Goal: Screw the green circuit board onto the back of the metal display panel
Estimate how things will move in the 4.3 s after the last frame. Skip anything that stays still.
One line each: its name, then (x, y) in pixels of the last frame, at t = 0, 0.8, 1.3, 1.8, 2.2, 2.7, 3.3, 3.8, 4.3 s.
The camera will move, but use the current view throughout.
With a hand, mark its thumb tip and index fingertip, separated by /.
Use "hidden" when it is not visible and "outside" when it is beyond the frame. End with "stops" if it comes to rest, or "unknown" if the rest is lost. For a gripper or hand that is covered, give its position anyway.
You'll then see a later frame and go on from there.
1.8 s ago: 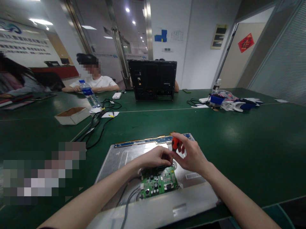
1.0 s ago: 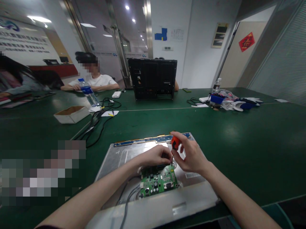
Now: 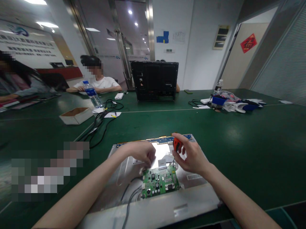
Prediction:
left hand: (147, 166)/(149, 164) (167, 162)/(169, 165) (173, 165)/(172, 169) (171, 165)/(171, 167) stops

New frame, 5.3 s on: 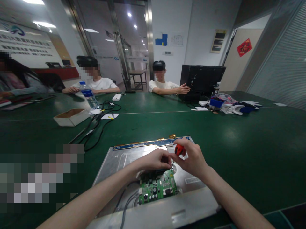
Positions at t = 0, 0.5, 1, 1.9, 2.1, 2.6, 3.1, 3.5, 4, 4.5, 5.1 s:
right hand: (172, 153)/(173, 145) (173, 153)/(172, 142) (175, 153)/(173, 140) (175, 155)/(170, 141) (172, 154)/(170, 143) (162, 150)/(176, 150) (168, 152)/(175, 150) (165, 147)/(177, 151) (168, 151)/(174, 149) (172, 152)/(171, 149) (171, 152)/(169, 147)

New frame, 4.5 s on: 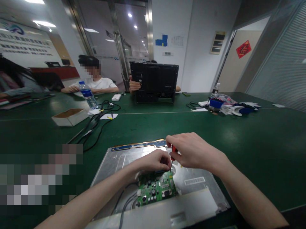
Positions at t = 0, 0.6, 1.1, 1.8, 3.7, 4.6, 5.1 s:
right hand: (172, 153)/(171, 150) (171, 153)/(169, 148) (167, 148)/(174, 150) (172, 152)/(171, 149) (167, 160)/(171, 149) (172, 153)/(171, 149) (170, 152)/(171, 149)

